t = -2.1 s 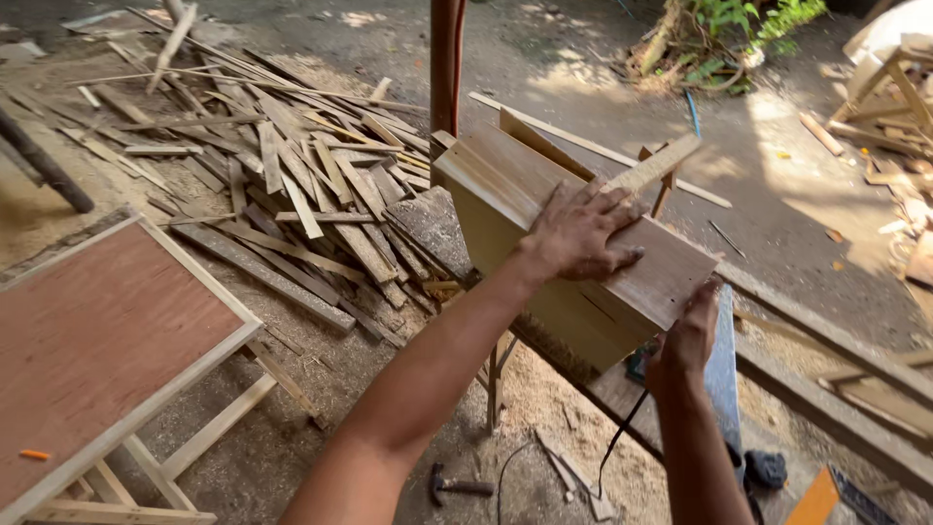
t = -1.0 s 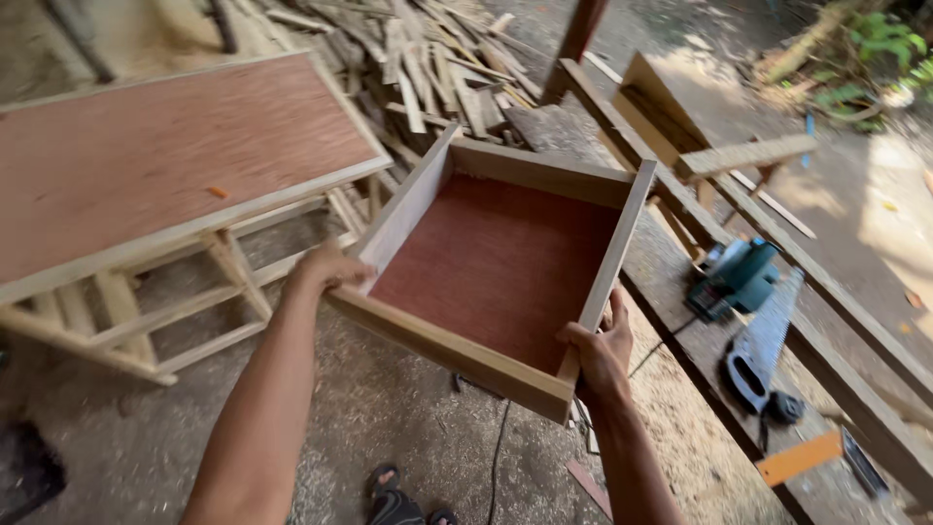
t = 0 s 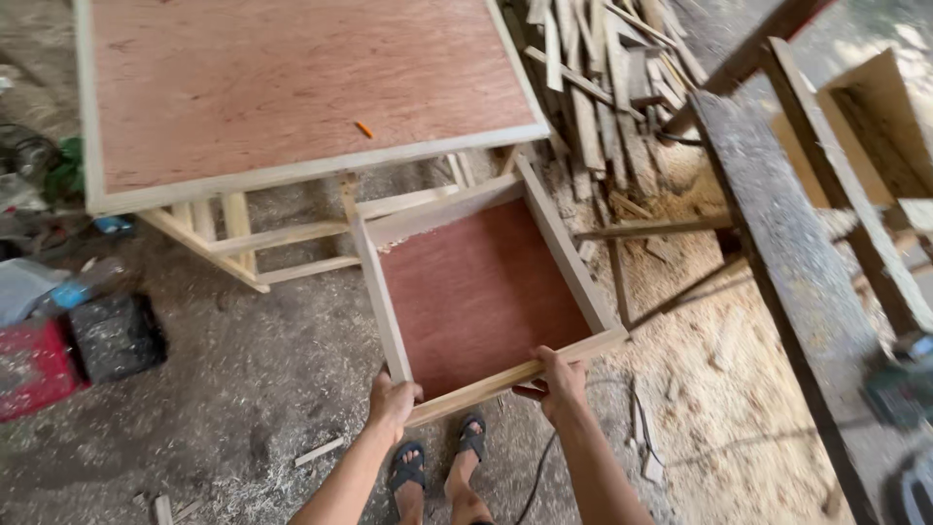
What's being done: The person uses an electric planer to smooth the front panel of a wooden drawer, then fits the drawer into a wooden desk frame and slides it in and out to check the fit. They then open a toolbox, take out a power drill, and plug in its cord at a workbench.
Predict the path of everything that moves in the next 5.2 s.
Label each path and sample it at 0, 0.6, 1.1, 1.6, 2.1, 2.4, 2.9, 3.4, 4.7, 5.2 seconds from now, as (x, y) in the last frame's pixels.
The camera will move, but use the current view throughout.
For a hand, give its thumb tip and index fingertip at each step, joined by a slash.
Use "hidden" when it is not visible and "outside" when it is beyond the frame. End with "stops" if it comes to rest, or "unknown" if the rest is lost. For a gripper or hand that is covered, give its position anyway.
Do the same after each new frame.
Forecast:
wooden drawer: (481, 299) (473, 249) (452, 230) (441, 194) (437, 141) (437, 143) (441, 145) (438, 141) (426, 141) (445, 144)
left hand: (421, 390)/(411, 364) (419, 334)/(396, 302) (400, 304)/(374, 276) (373, 242)/(358, 206) (374, 182)/(359, 171) (370, 177)/(358, 184) (359, 182)/(348, 177) (361, 184)/(349, 184) (360, 189)/(350, 186) (361, 186)/(343, 180)
right hand: (535, 345)/(542, 351) (536, 285)/(531, 297) (503, 276)/(494, 282) (469, 216)/(499, 207) (454, 161)/(457, 167) (453, 159)/(450, 164) (463, 161)/(452, 163) (456, 152)/(444, 155) (488, 167)/(515, 160) (381, 173)/(429, 154)

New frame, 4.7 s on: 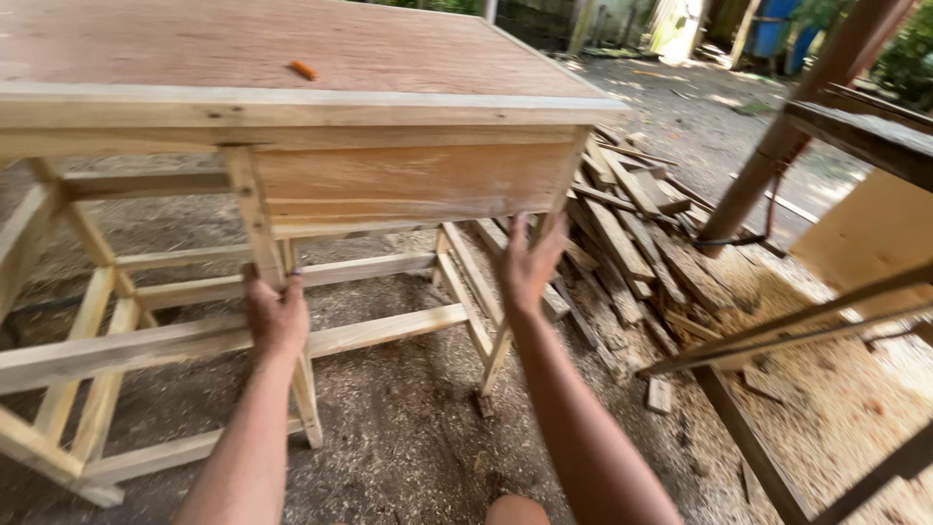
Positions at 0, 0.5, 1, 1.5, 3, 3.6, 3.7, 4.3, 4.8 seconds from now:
wooden drawer: (415, 182) (448, 176) (450, 179) (452, 177) (411, 186) (439, 182) (441, 182) (428, 180) (426, 187)
left hand: (295, 258)/(277, 255) (296, 249)/(265, 242) (286, 256)/(266, 235) (299, 254)/(275, 250) (295, 268)/(267, 258) (299, 262)/(279, 261) stops
right hand: (523, 211)/(561, 210) (334, 218)/(421, 174) (238, 241)/(245, 168) (357, 235)/(375, 166) (460, 160)/(534, 141) (308, 257)/(309, 194) (371, 248)/(380, 202) (311, 237)/(342, 171) (513, 177)/(571, 162)

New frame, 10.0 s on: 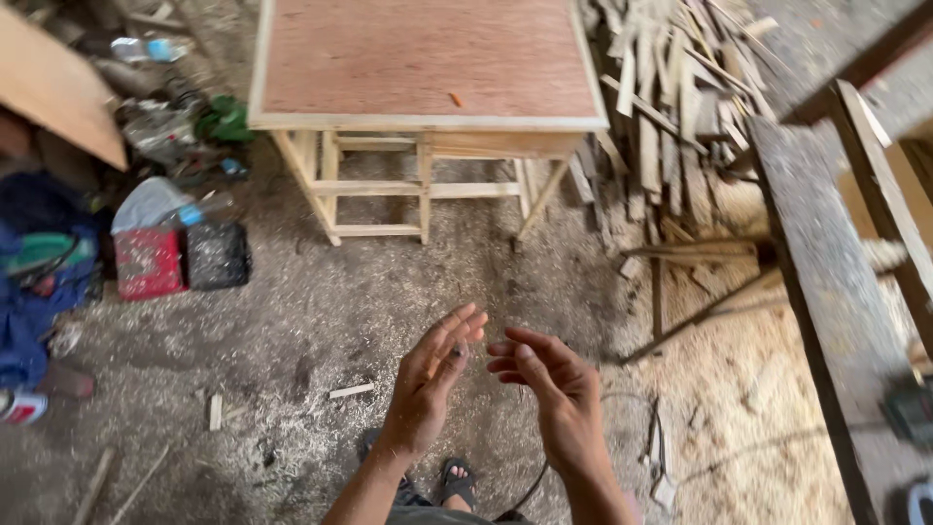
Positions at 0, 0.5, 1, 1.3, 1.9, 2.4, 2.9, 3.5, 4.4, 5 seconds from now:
black toolbox: (217, 255) (217, 255) (217, 255) (217, 255) (217, 255) (217, 255) (215, 257) (193, 250) (186, 246) (211, 253)
left hand: (461, 344)/(469, 305) (252, 263)/(257, 231) (114, 244)/(133, 230) (115, 219)/(122, 213) (138, 212)/(130, 201) (174, 234)/(165, 216) (205, 237)/(199, 221) (174, 243)/(169, 218) (181, 239)/(176, 216) (188, 251)/(177, 231)
right hand: (526, 351)/(509, 332) (300, 257)/(289, 253) (176, 225)/(172, 229) (161, 193)/(159, 200) (179, 199)/(179, 204) (204, 244)/(214, 244) (224, 255)/(240, 249) (242, 245)/(241, 238) (237, 247)/(241, 241) (230, 249)/(245, 247)

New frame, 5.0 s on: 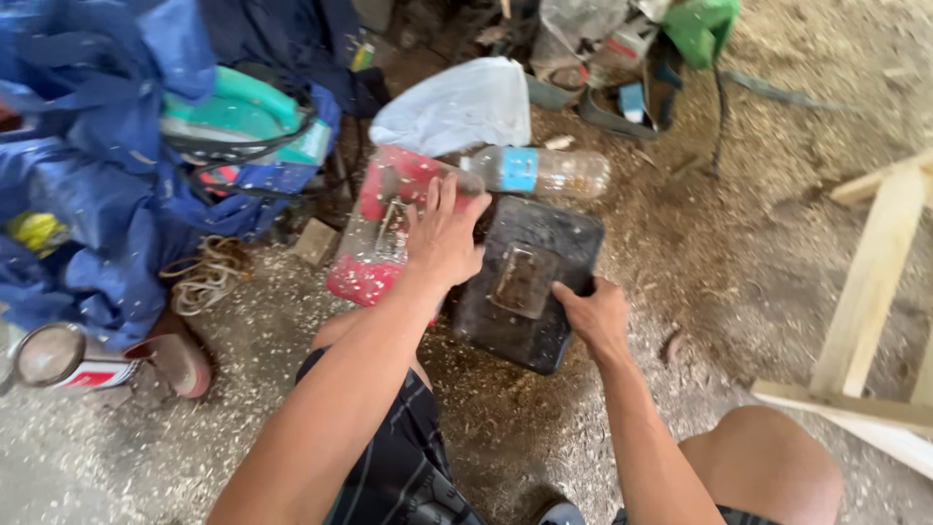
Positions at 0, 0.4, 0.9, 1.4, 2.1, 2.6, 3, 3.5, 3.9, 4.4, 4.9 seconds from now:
red toolbox: (394, 229) (388, 218) (388, 213) (384, 215) (386, 222) (386, 215) (392, 218) (386, 221) (393, 232) (400, 208) (400, 208)
small clear plastic case: hidden hidden (391, 259) (408, 263) (431, 269) (431, 263) (416, 252) hidden hidden hidden hidden
left hand: (485, 252)/(488, 199) (438, 264)/(468, 193) (323, 202)/(298, 128) (328, 199)/(300, 127) (339, 200)/(300, 123) (356, 199)/(309, 127) (359, 204)/(320, 130) (409, 246)/(402, 150) (485, 238)/(479, 162) (561, 225)/(567, 155) (664, 126)/(699, 34)
right hand: (555, 285)/(575, 288) (531, 284)/(554, 255) (403, 264)/(411, 237) (399, 247)/(399, 226) (434, 254)/(433, 230) (428, 247)/(430, 225) (424, 250)/(440, 214) (429, 256)/(437, 231) (489, 237)/(497, 217) (570, 208)/(561, 188) (672, 141)/(653, 119)

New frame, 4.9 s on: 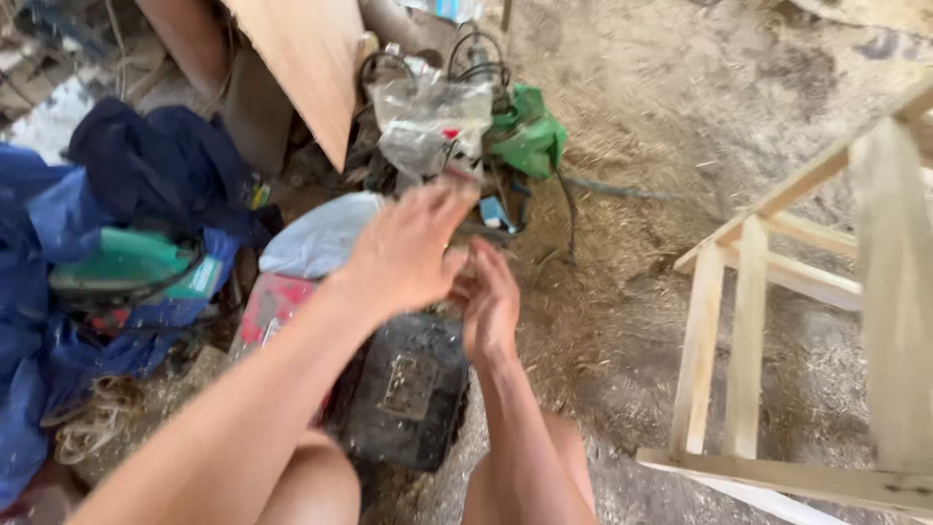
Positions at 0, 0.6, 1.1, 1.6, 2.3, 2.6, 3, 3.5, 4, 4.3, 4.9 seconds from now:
clear printed plastic bag: (433, 128) (435, 116) (421, 190) (408, 211) (415, 211) (422, 197) (395, 195) (374, 95) hidden hidden hidden
olive green power drill: hidden (402, 45) (402, 45) (408, 67) (440, 63) (501, 30) outside outside hidden hidden hidden
left hand: (459, 250)/(465, 184) (462, 164)/(444, 136) (429, 217)/(427, 150) (407, 226)/(395, 169) (412, 254)/(404, 183) (434, 232)/(424, 178) (465, 211)/(466, 182) (474, 154)/(491, 156) unknown
right hand: (483, 256)/(474, 237) (477, 124)/(487, 97) (437, 190)/(427, 176) (423, 130)/(417, 138) (458, 136)/(473, 130) (500, 111)/(536, 96) (538, 112)/(567, 105) (597, 78)/(607, 84) unknown

